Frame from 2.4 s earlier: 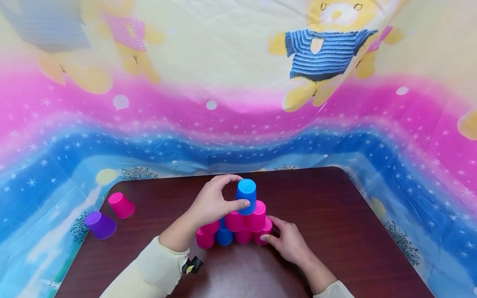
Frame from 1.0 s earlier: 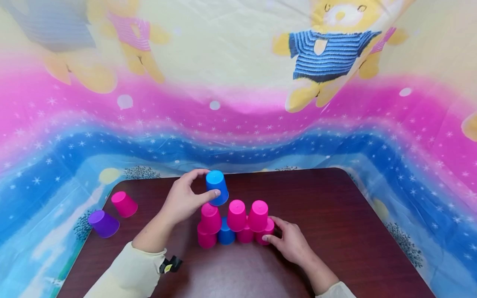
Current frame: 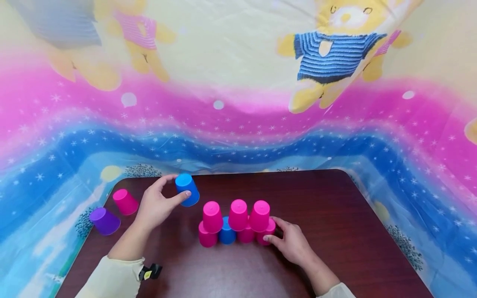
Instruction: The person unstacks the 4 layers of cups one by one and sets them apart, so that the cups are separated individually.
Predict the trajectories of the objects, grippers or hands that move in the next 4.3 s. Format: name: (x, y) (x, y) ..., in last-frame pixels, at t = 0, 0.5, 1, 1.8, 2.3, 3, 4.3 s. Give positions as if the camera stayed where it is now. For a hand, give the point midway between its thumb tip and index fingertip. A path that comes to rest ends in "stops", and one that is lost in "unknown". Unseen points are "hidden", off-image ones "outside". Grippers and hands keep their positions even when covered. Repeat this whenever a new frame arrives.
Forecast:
blue plastic cup: (187, 190) (177, 195) (170, 199) (168, 205) stops
left hand: (185, 184) (175, 189) (166, 193) (165, 200) (165, 202) (165, 203) (182, 194)

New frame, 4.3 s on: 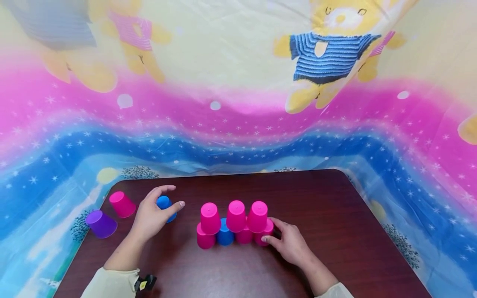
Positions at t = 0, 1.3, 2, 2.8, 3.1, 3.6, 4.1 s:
pink plastic cup: (210, 218) (210, 218) (210, 218) (209, 216) (207, 215) (197, 215) (187, 214)
left hand: (179, 195) (211, 212) (214, 214) (213, 212) (209, 211) (198, 209) (188, 209)

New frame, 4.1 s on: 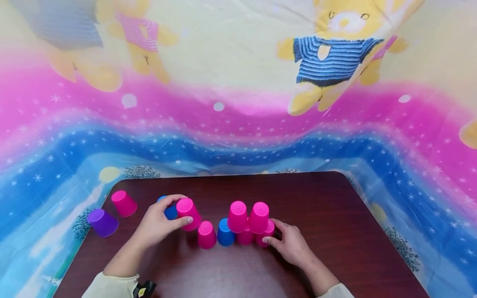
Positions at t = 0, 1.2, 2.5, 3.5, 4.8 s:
pink plastic cup: (189, 214) (173, 206) (149, 203) (141, 205) (148, 212)
left hand: (190, 208) (174, 201) (149, 197) (141, 199) (147, 207)

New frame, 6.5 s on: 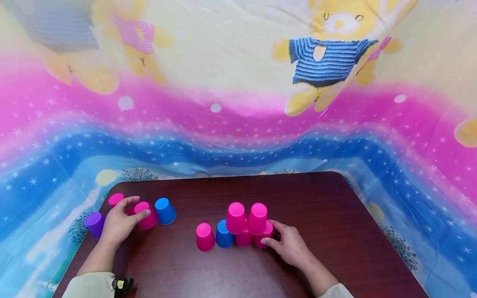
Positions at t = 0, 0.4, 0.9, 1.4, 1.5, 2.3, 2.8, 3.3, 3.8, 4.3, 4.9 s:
left hand: (144, 205) (148, 199) (159, 194) (173, 196) (177, 197) (202, 202) (215, 204) (224, 208) (233, 213) (239, 213) (239, 213)

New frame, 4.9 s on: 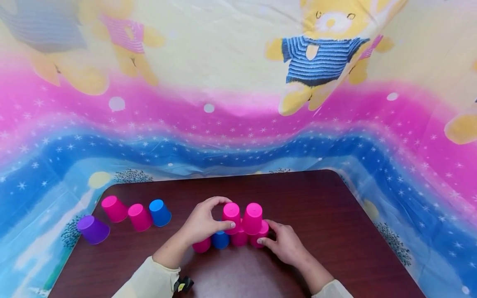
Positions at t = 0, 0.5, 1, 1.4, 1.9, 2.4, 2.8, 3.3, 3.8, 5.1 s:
pink plastic cup: (232, 218) (228, 217) (216, 213) (203, 211) (182, 211) (158, 211) (140, 213) (117, 216) (111, 222) (119, 225)
left hand: (235, 214) (230, 212) (217, 208) (203, 205) (181, 205) (157, 204) (137, 205) (118, 208) (111, 213) (120, 218)

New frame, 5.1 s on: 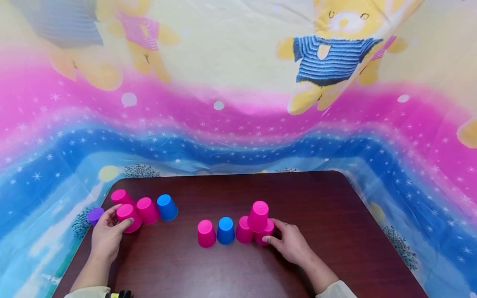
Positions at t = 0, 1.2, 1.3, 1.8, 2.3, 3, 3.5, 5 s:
left hand: (128, 212) (126, 211) (126, 210) (120, 203) (134, 196) (178, 196) (218, 202) (263, 213)

